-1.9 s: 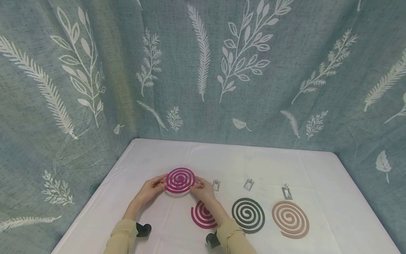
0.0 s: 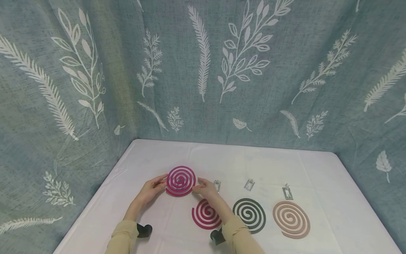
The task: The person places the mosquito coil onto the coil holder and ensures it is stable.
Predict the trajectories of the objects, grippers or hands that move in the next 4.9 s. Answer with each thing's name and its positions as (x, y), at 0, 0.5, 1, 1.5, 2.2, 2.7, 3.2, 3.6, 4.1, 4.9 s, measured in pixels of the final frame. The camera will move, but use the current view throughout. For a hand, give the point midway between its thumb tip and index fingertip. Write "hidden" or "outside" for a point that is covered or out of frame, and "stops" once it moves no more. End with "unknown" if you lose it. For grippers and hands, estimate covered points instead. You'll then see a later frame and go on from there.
left hand: (161, 177) (160, 177) (160, 177) (159, 177) (153, 169) (172, 162) (195, 194) (194, 207) stops
right hand: (188, 181) (188, 183) (191, 183) (195, 190) (210, 200) (214, 205) (216, 208) (214, 209) stops

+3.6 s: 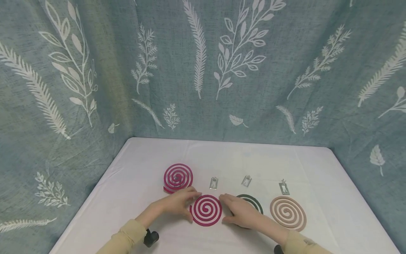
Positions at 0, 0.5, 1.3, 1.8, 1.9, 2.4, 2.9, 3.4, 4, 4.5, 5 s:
magenta spiral mosquito coil: (206, 210) (206, 210) (206, 210) (206, 210) (206, 210) (206, 207) (206, 200) (209, 188) (213, 174) (214, 169) (215, 167)
left hand: (191, 204) (190, 204) (191, 204) (190, 205) (190, 205) (188, 202) (189, 196) (190, 185) (192, 174) (192, 168) (193, 169)
right hand: (212, 206) (211, 208) (211, 207) (209, 206) (208, 206) (208, 202) (210, 194) (213, 183) (216, 171) (218, 169) (219, 168)

